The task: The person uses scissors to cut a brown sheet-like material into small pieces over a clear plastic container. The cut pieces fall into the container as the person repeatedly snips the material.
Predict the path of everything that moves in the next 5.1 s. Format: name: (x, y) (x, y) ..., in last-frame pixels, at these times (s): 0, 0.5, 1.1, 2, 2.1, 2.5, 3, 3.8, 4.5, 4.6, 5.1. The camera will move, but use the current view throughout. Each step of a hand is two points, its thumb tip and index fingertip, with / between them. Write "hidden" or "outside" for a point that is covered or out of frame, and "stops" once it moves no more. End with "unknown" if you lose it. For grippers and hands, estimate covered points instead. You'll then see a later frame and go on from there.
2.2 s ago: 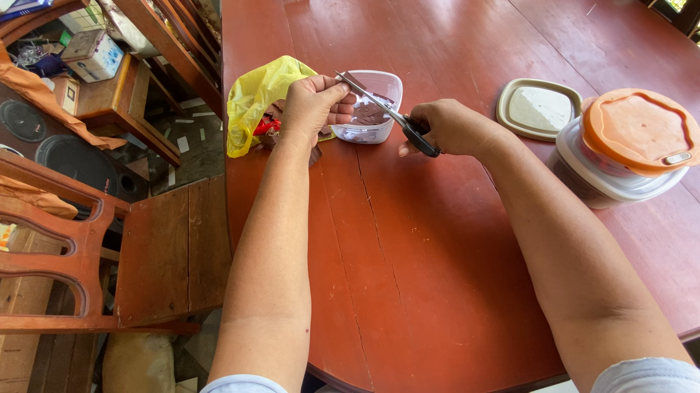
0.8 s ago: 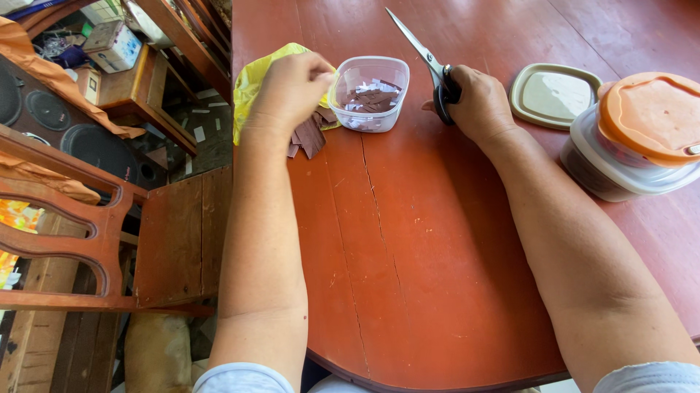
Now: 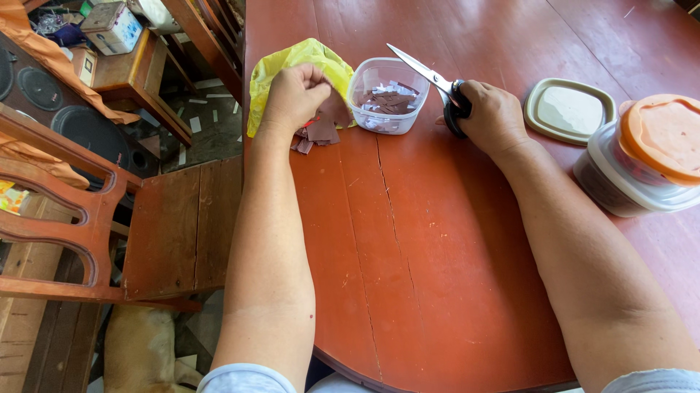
black-handled scissors: (437, 80) (438, 84) (439, 86) (442, 77) (433, 91) (435, 76) (427, 80) (421, 97) stops
brown sheet piece: (334, 106) (381, 76) (380, 71) (374, 61) (380, 63) (362, 48) (369, 62) (378, 65) (378, 70) stops
left hand: (326, 87)/(328, 87) (377, 61)/(383, 59) (372, 80)/(381, 57) (362, 65)/(370, 56) (363, 64)/(373, 58) (356, 50)/(353, 56) (361, 63)/(359, 49) (368, 61)/(361, 52) (371, 63)/(358, 46) (369, 64)/(357, 47) (366, 62)/(365, 52)
right hand: (438, 119)/(464, 100) (439, 119)/(459, 99) (440, 120)/(462, 101) (435, 120)/(448, 105) (432, 131)/(446, 116) (430, 122)/(439, 104) (421, 130)/(446, 111) (416, 145)/(444, 127) (414, 142)/(441, 126) (416, 142)/(444, 128) (419, 143)/(447, 127)

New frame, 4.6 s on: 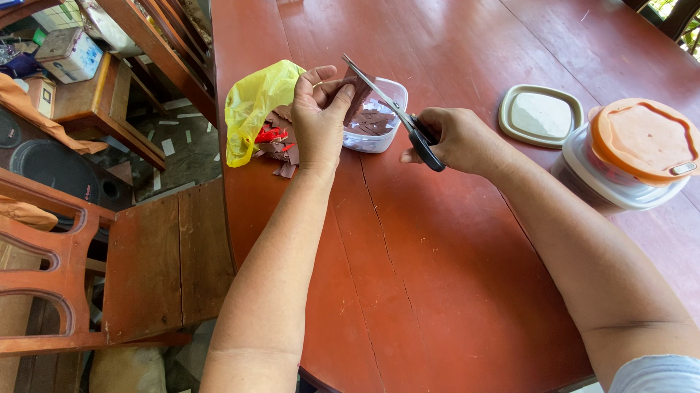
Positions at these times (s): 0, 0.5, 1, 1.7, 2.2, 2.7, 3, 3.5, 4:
black-handled scissors: (402, 116) (406, 117) (404, 119) (409, 124) (401, 131) (403, 129) stops
left hand: (348, 87)/(335, 71) (345, 85)/(343, 75) (341, 87)/(345, 91) (337, 90)/(340, 91) (351, 94)/(347, 90) (356, 97)/(351, 90) (352, 97)/(347, 90) (348, 97)/(352, 101) (341, 92)/(343, 94)
right hand: (401, 162)/(427, 145) (404, 162)/(430, 144) (405, 162)/(426, 144) (409, 169)/(425, 148) (402, 172)/(413, 152) (402, 167)/(414, 151) (403, 166)/(416, 153) (406, 163)/(420, 153) (402, 175)/(426, 148)

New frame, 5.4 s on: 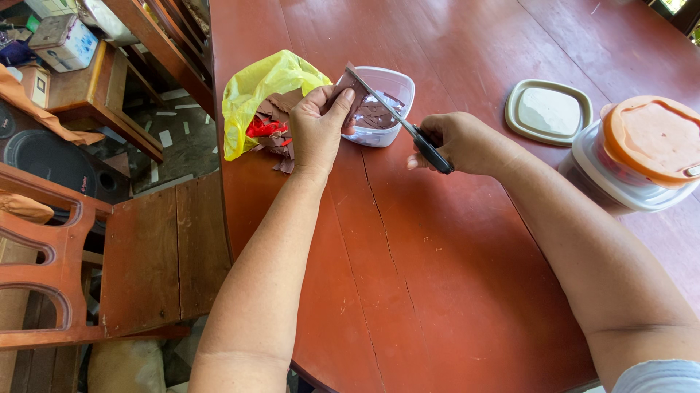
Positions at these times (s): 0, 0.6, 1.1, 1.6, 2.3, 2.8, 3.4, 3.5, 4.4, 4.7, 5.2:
left hand: (349, 90)/(352, 93) (336, 88)/(339, 88) (348, 90)/(342, 82) (356, 96)/(348, 82) (351, 95)/(353, 100) (339, 89)/(340, 95) (358, 95)/(356, 107) (357, 95)/(357, 106) (351, 94)/(352, 104) (345, 98)/(349, 96) (343, 93)/(344, 92)
right hand: (408, 169)/(425, 153) (412, 165)/(426, 158) (401, 173)/(415, 165) (400, 171)/(418, 166) (407, 163)/(421, 159) (408, 163)/(424, 158) (401, 171)/(418, 165) (402, 172)/(419, 166) (406, 170)/(424, 163) (409, 167)/(428, 162) (412, 171)/(425, 153)

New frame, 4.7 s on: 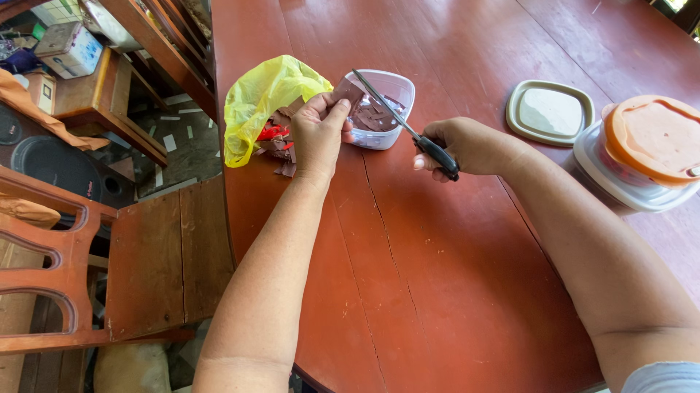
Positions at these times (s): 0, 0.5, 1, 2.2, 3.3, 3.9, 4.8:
left hand: (345, 100)/(350, 98) (344, 95)/(344, 94) (360, 102)/(360, 106) (359, 104)/(359, 106) (363, 105)/(335, 80) (358, 105)/(326, 75) (348, 98)/(352, 99)
right hand: (411, 168)/(429, 162) (414, 172)/(426, 154) (410, 179)/(427, 159) stops

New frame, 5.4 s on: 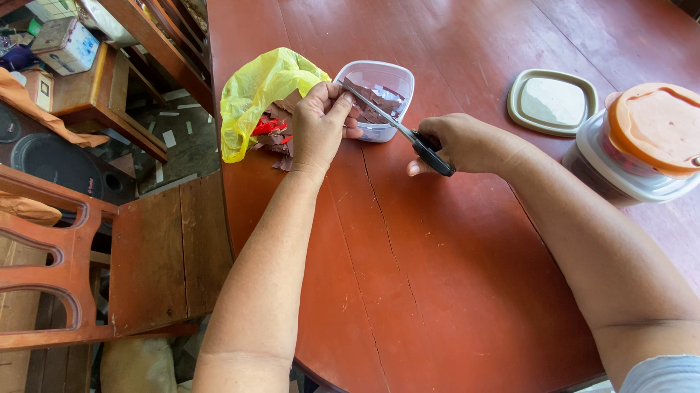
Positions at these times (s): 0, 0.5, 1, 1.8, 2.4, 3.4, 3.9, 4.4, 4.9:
black-handled scissors: (404, 130) (407, 127) (402, 129) (408, 122) (401, 121) (450, 53) (425, 62) stops
long rectangular brown sheet: hidden hidden hidden hidden hidden hidden hidden (286, 87) (322, 56)
left hand: (349, 93)/(354, 96) (348, 98)/(351, 96) (353, 101)/(350, 84) (344, 37)/(352, 40) (370, 71)/(350, 38) (304, 79)/(312, 81) (289, 107)/(292, 102) (276, 64)/(275, 67) (312, 30)/(319, 32)
right hand: (406, 177)/(438, 155) (409, 165)/(425, 157) (430, 154)/(421, 165) (438, 135)/(419, 153) (442, 132)/(419, 155) (434, 87)/(457, 79) (420, 103)/(445, 81) stops

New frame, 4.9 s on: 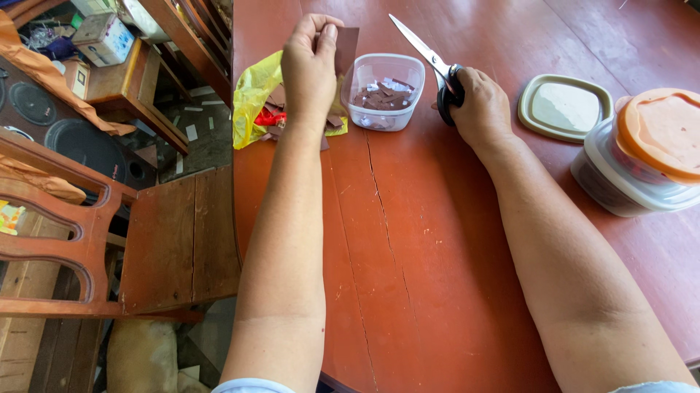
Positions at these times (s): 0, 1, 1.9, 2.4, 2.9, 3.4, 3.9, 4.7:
black-handled scissors: (439, 67) (451, 62) (450, 45) (432, 68) (435, 45) (432, 56) (426, 62) (423, 67)
long rectangular brown sheet: (341, 50) (355, 67) (361, 69) (360, 60) (368, 45) (367, 51) (368, 66) (365, 71)
left hand: (333, 25)/(340, 27) (348, 48)/(350, 60) (353, 49)/(356, 53) (355, 30)/(359, 33) (362, 19)/(364, 28) (363, 24)/(365, 28) (369, 34)/(374, 37) (368, 40)/(374, 41)
right hand: (434, 103)/(457, 82) (442, 100)/(463, 85) (438, 93)/(466, 78) (435, 127)/(459, 85) (434, 105)/(458, 71) (433, 115)/(456, 79) (426, 120)/(449, 88) (427, 118)/(442, 91)

